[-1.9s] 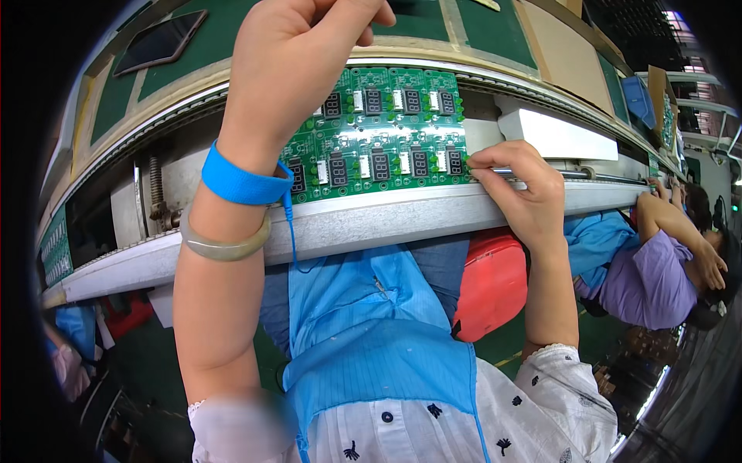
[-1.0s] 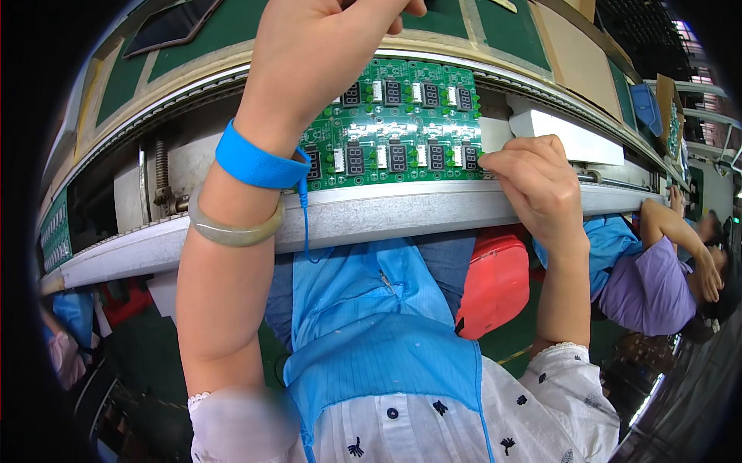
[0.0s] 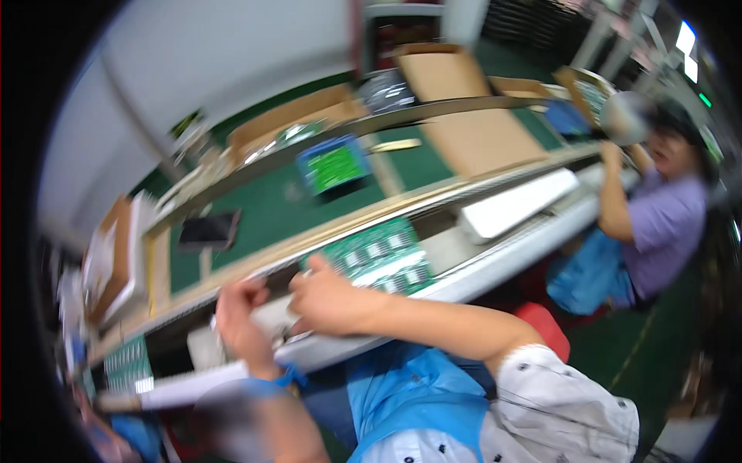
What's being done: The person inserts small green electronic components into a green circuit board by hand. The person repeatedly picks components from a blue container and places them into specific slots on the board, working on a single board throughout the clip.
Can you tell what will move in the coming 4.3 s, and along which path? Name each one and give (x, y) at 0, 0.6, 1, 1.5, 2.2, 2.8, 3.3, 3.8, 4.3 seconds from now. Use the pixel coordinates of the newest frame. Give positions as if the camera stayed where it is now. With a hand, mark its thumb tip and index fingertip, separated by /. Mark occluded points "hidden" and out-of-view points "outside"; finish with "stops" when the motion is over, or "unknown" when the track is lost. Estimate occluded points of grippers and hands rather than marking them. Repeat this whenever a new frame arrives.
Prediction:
green circuit board: (371, 262) (465, 227) (542, 196) (567, 180) stops
green circuit board: (128, 365) (128, 365) (128, 365) (128, 365) (128, 365) (134, 363) (155, 358) (242, 324) (373, 272)
left hand: (226, 286)/(255, 290) (247, 320)/(271, 326) (248, 317)/(269, 323) (258, 316)/(276, 323) (240, 334)/(244, 339) (168, 348)/(158, 357) (208, 339)/(194, 347) (327, 322)/(290, 299) (457, 292)/(433, 247)
right hand: (300, 333)/(308, 316) (374, 288)/(394, 274) (471, 215)/(486, 215) (507, 199)/(515, 203) (521, 189)/(529, 196) (525, 186)/(532, 195) (528, 187)/(534, 192) (517, 195)/(523, 199) (516, 190)/(519, 190)

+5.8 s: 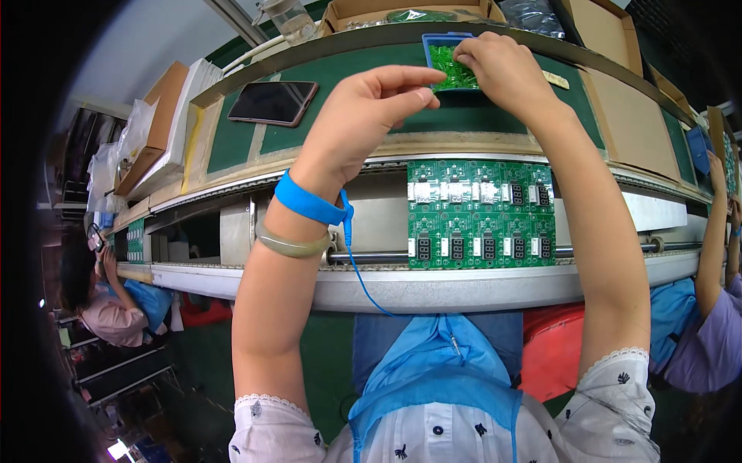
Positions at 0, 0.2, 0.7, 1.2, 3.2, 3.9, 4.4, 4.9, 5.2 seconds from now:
small green LED: hidden (431, 104) (423, 126) (427, 136) (439, 154) (439, 171) (438, 179) stops
small green LED: hidden hidden (475, 63) (503, 146) (465, 177) (487, 161) stops
left hand: (432, 92)/(440, 80) (427, 106)/(438, 96) (416, 124)/(426, 121) (418, 132)/(426, 125) (432, 158)/(441, 149) (434, 174)/(441, 162) (430, 181)/(445, 166) stops
right hand: (463, 59)/(463, 51) (460, 56)/(461, 48) (492, 78)/(484, 72) (509, 154)/(502, 136) (481, 184)/(469, 173) (499, 166)/(488, 146) (502, 167)/(490, 144) stops

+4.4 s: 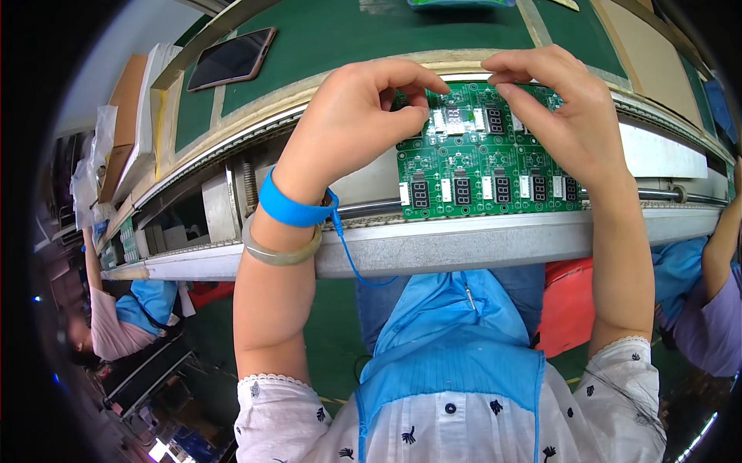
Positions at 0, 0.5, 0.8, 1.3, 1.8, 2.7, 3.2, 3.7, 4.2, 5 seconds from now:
small green LED: (430, 109) (430, 110) (431, 111) (427, 96) (421, 79) (423, 116) (431, 123) hidden hidden hidden
left hand: (419, 111)/(437, 92) (419, 116)/(436, 96) (419, 116)/(436, 94) (421, 48)/(422, 34) (409, 82)/(407, 69) (407, 114)/(404, 107) (413, 120)/(407, 112) outside outside (498, 43)/(497, 42)
right hand: (510, 89)/(493, 61) (509, 85)/(493, 59) (513, 86)/(497, 60) (521, 15)/(510, 8) (499, 0)/outside (518, 21)/(516, 16) (523, 24)/(518, 18) outside outside (567, 28)/(547, 11)

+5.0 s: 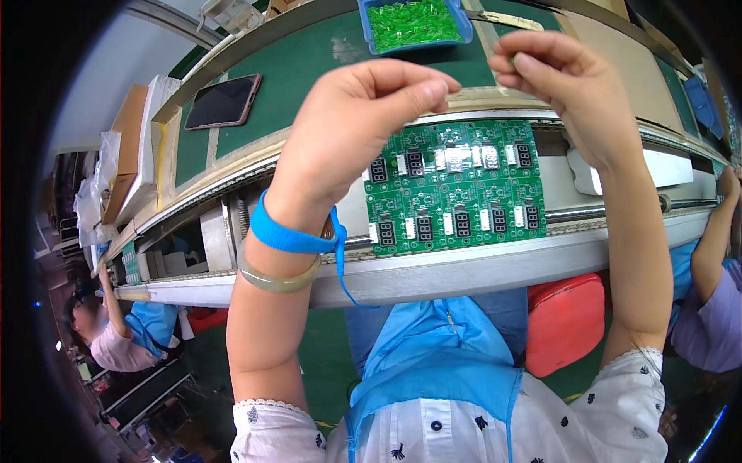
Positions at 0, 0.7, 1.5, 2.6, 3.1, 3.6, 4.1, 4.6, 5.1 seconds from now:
small green LED: (512, 60) (520, 99) (488, 138) (508, 125) (509, 148) (508, 152) (505, 151) hidden hidden
small green LED: (450, 89) (467, 121) (480, 143) (468, 142) (463, 144) (464, 141) (463, 138) (468, 151) (465, 153)
left hand: (444, 89)/(449, 85) (455, 129)/(459, 110) (472, 146)/(477, 142) (459, 149)/(465, 132) (446, 151)/(456, 138) (450, 148)/(457, 131) (449, 146)/(455, 130) (456, 155)/(471, 126) (451, 156)/(472, 125)
right hand: (519, 57)/(502, 42) (529, 103)/(521, 64) (504, 145)/(493, 78) (518, 130)/(519, 119) (522, 149)/(522, 139) (519, 152)/(518, 145) (518, 153)/(518, 146) (530, 123)/(530, 116) (538, 122)/(537, 113)

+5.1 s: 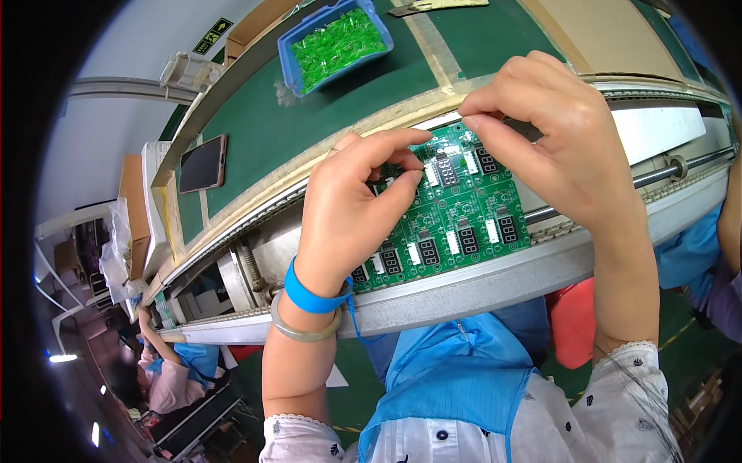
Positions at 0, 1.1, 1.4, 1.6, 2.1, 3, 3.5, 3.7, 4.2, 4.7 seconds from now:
small green LED: hidden hidden hidden hidden hidden (475, 54) (510, 120) (505, 130) (500, 146) (498, 149)
small green LED: hidden hidden hidden hidden hidden (365, 92) (384, 149) (385, 151) stops
left hand: (408, 179)/(423, 139) (409, 179)/(421, 138) (410, 182)/(422, 141) (406, 168)/(411, 134) (322, 45)/(318, 34) (351, 102)/(352, 91) (373, 162)/(376, 144) (372, 163)/(376, 147) (376, 163)/(380, 148) (378, 164)/(383, 145)
right hand: (488, 118)/(482, 108) (488, 117)/(485, 105) (488, 116)/(485, 104) (484, 116)/(481, 105) (360, 20)/(362, 14) (487, 49)/(473, 49) (527, 123)/(511, 107) (525, 133)/(510, 119) (519, 144)/(501, 124) (520, 144)/(503, 124)

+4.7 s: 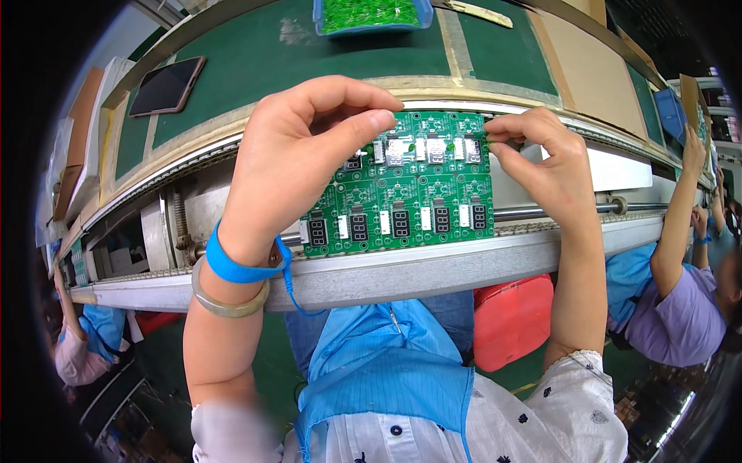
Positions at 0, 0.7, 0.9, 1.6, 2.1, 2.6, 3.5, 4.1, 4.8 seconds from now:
small green LED: (397, 115) (385, 96) (350, 75) (336, 52) (337, 63) (328, 89) (327, 113) (324, 120) (327, 122)
small green LED: hidden hidden hidden outside (379, 53) (379, 106) (374, 156) stops
left hand: (384, 121)/(390, 107) (372, 104)/(378, 85) (338, 81)/(350, 61) (323, 59)/(339, 44) (323, 70)/(334, 54) (316, 95)/(327, 79) (314, 121)/(330, 105) stops
right hand: (502, 147)/(492, 126) (508, 116)/(502, 99) (453, 40)/(446, 26) outside (389, 56)/(378, 38) (394, 109)/(379, 95) (399, 158)/(377, 147) (405, 158)/(376, 144) (397, 156)/(377, 144)

